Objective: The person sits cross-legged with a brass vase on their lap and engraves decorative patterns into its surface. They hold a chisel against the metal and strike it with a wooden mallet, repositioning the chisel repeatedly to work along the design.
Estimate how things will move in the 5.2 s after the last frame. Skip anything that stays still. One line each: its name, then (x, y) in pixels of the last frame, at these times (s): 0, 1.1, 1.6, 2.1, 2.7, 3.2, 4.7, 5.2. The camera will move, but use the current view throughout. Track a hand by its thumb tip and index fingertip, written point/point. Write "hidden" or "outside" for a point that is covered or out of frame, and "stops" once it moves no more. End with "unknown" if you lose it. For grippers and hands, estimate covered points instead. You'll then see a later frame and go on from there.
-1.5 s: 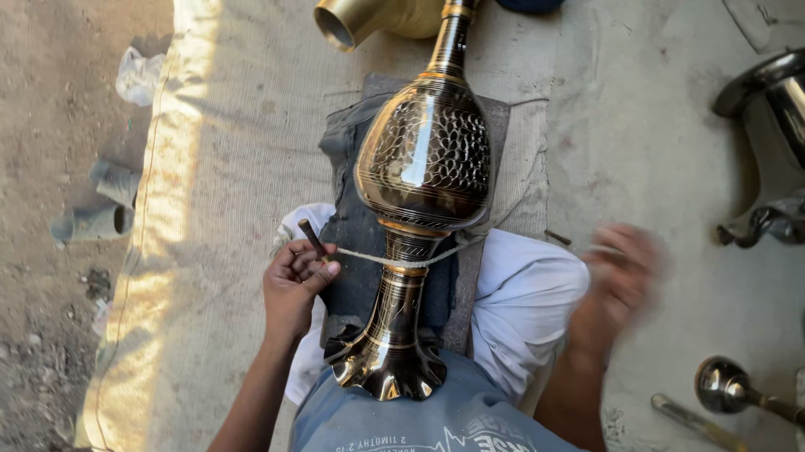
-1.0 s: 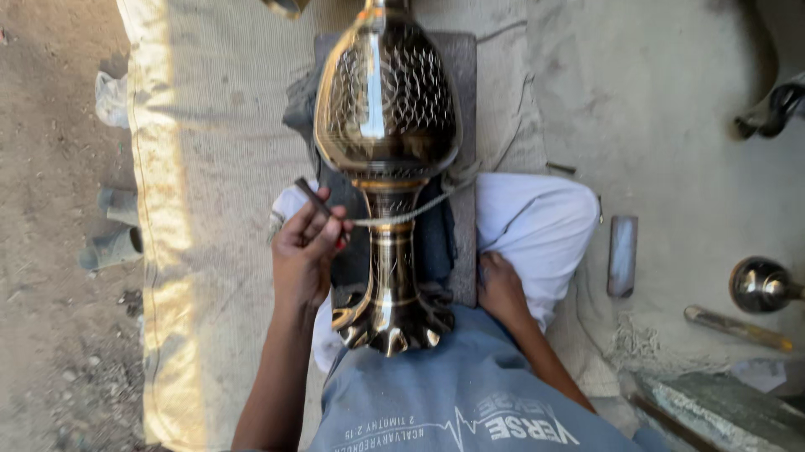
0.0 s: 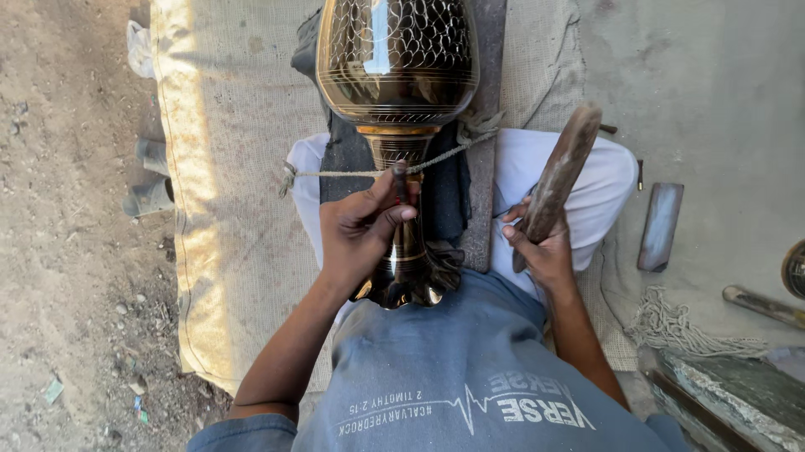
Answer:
small metal chisel: (400, 185) (457, 212) (400, 190) (404, 198) (389, 209) (391, 206) (461, 243) (402, 201)
wooden mallet stick: (557, 182) (557, 217) (566, 170) (463, 161) (445, 154) (487, 105) (543, 261) (599, 211)
left hand: (412, 210)/(402, 167) (411, 232)/(446, 220) (408, 213)/(403, 169) (407, 215)/(404, 172) (407, 227)/(386, 182) (402, 226)/(392, 185) (412, 249)/(439, 247) (412, 231)/(410, 186)
right hand: (502, 227)/(523, 197) (523, 233)/(537, 226) (526, 228)/(547, 200) (539, 165)/(512, 137) (528, 142)/(501, 125) (521, 144)/(500, 106) (525, 262)/(535, 247) (538, 255)/(552, 235)

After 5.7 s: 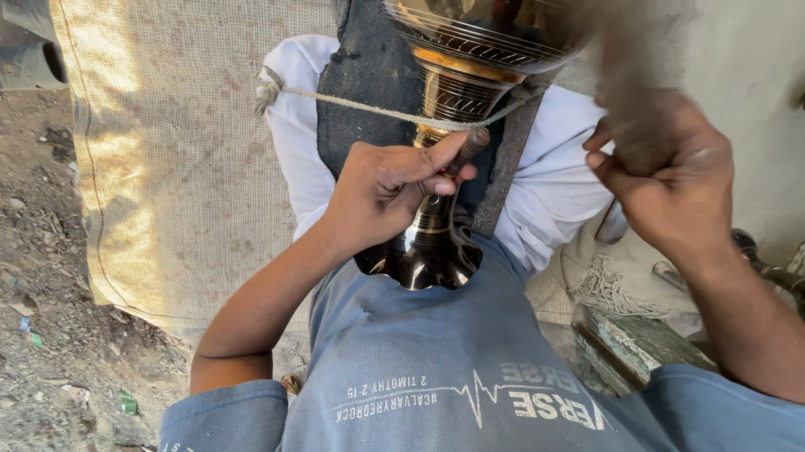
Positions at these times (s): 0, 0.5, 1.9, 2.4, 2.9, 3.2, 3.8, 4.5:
small metal chisel: (464, 153) (434, 157) (498, 211) (490, 248) (449, 167) (444, 164) (453, 157) (460, 171)
wooden mallet stick: (633, 94) (549, 74) (700, 246) (554, 273) (598, 137) (640, 80) (631, 154) (632, 147)
left hand: (427, 183)/(469, 132) (429, 182)/(430, 132) (435, 218)/(461, 222) (445, 239)/(474, 240) (434, 198)/(442, 150) (440, 198)/(444, 153) (450, 192)/(463, 123) (424, 193)/(475, 155)
right hand: (593, 152)/(611, 110) (630, 132)/(611, 94) (597, 227)/(645, 217) (549, 249)/(574, 239) (618, 167)/(635, 142) (624, 148)/(610, 105) (535, 209)/(554, 190) (566, 188)/(588, 154)

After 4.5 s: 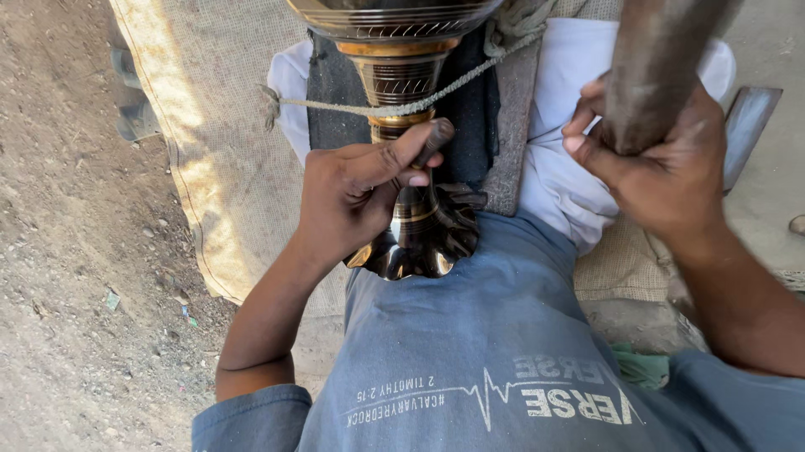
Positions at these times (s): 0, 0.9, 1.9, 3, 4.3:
small metal chisel: (430, 144) (407, 155) (479, 204) (406, 175) (460, 180)
wooden mallet stick: (657, 69) (507, 66) (573, 214) (570, 91) (553, 182)
left hand: (404, 174)/(436, 125) (404, 178)/(406, 134) (420, 210)/(466, 199) (409, 194)/(412, 156) (415, 213)/(468, 165)
right hand: (579, 139)/(596, 92) (627, 90)/(585, 31) (554, 212)/(569, 199) (584, 145)/(569, 109) (546, 200)/(559, 187)

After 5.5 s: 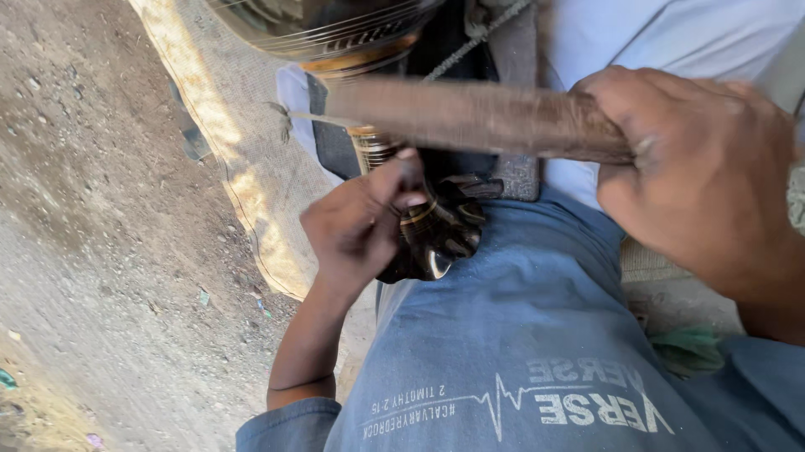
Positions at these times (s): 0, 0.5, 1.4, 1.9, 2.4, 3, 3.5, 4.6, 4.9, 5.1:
small metal chisel: (410, 173) (355, 149) (389, 152) (373, 152) (375, 151) (440, 163) (401, 142) (380, 165) (304, 114) (372, 103)
wooden mallet stick: (484, 117) (640, 43) (452, 33) (411, 55) outside (541, 117) outside (432, 95) outside outside
left hand: (404, 191)/(395, 157) (392, 188)/(349, 128) (403, 173)/(381, 136) (401, 177)/(357, 128) (408, 180)/(363, 127) (403, 191)/(440, 132) (390, 171)/(391, 121) (403, 190)/(372, 151) (353, 154)/(301, 101) (397, 146)/(358, 83)
right hand: (604, 134)/(577, 91) (550, 148)/(580, 109) (538, 58)/(501, 33) (533, 51)/(500, 18) (539, 26)/outside (601, 135)/(593, 102) (570, 98)/(588, 40) (558, 87)/(523, 64) (571, 74)/(621, 15) (581, 129)/(631, 74)

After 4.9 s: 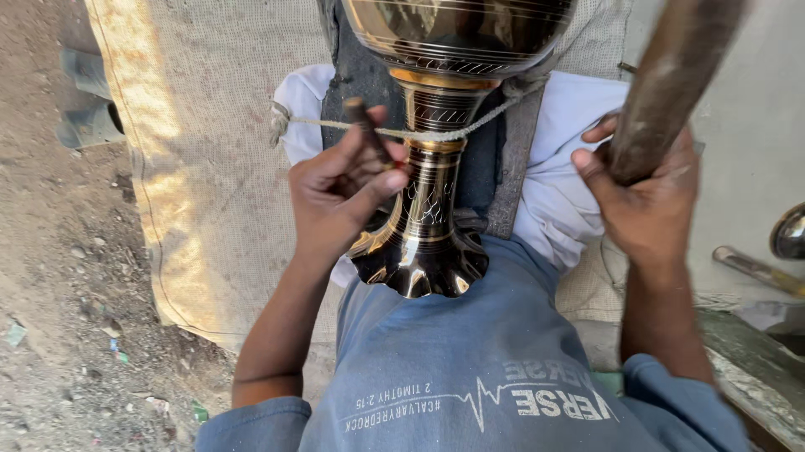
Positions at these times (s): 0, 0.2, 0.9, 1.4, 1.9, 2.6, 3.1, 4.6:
small metal chisel: (370, 131) (443, 137) (451, 145) (425, 141) (472, 153) (499, 213) (477, 179) (475, 168)
wooden mallet stick: (667, 88) (657, 122) (543, 109) (615, 59) (675, 85) (573, 238) (687, 233) (665, 117)
left hand: (399, 175)/(377, 120) (442, 176)/(452, 119) (423, 171)/(458, 115) (428, 170)/(431, 118) (425, 180)/(488, 127) (451, 212)/(482, 208) (449, 201)/(487, 167) (422, 191)/(483, 151)
right hand: (573, 153)/(613, 124) (555, 193)/(590, 162) (595, 139)/(591, 123) (598, 129)/(590, 111) (595, 157)/(618, 110) (560, 222)/(585, 217) (600, 208)/(650, 207) (584, 178)/(616, 135)

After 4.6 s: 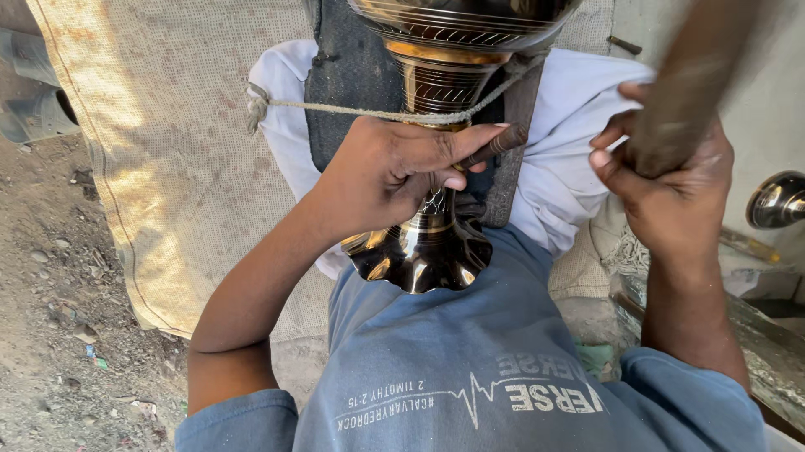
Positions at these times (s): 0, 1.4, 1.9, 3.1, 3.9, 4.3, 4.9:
small metal chisel: (491, 147) (503, 194) (458, 152) (475, 164) (498, 226) (487, 244) (321, 134)
wooden mallet stick: (689, 85) (684, 251) (695, 157) (689, 119) (685, 273) (605, 267) (549, 282)
left hand: (429, 174)/(502, 127) (460, 203)/(516, 178) (429, 169)/(454, 132) (434, 184)/(478, 151) (451, 217)/(503, 213) (453, 232)/(503, 246) (359, 164)/(334, 121)
right hand: (600, 154)/(635, 106) (600, 214)/(657, 221) (617, 146)/(648, 133) (611, 146)/(635, 106) (604, 222)/(649, 216) (601, 219)/(645, 233) (490, 295)/(500, 242)

